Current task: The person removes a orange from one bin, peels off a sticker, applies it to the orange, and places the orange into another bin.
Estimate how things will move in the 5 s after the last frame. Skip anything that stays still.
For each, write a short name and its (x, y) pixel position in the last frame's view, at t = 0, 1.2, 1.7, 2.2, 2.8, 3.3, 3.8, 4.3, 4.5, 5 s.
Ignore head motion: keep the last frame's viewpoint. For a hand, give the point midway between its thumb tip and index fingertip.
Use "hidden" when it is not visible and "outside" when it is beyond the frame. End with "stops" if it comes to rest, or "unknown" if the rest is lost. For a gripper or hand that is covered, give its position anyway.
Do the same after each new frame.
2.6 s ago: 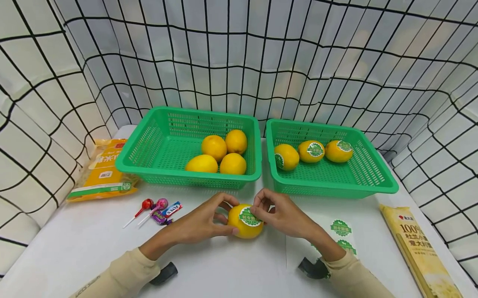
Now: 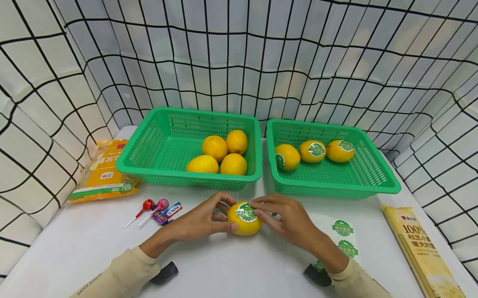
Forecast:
right hand: (243, 209) (243, 211) (243, 211) (246, 213) (246, 211) (243, 213) (241, 215) stops

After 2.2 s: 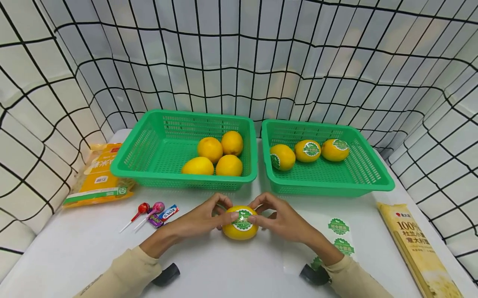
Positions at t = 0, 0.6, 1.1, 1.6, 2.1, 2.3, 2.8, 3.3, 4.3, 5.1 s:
orange: (240, 223) (240, 223) (240, 222) (240, 223) (240, 225) (240, 224) (240, 225) (240, 224) (240, 226) (255, 226)
round green and white sticker: (243, 219) (243, 218) (245, 218) (244, 220) (242, 221) (242, 221) (242, 223) (242, 222) (242, 224) (261, 223)
left hand: (225, 210) (225, 211) (225, 210) (226, 210) (226, 208) (225, 207) (226, 209) (225, 210) (226, 211) (233, 202)

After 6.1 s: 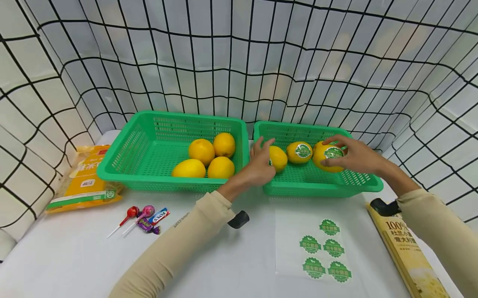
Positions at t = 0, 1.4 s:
orange: (329, 156) (321, 167)
round green and white sticker: (334, 155) (324, 162)
right hand: (312, 154) (305, 163)

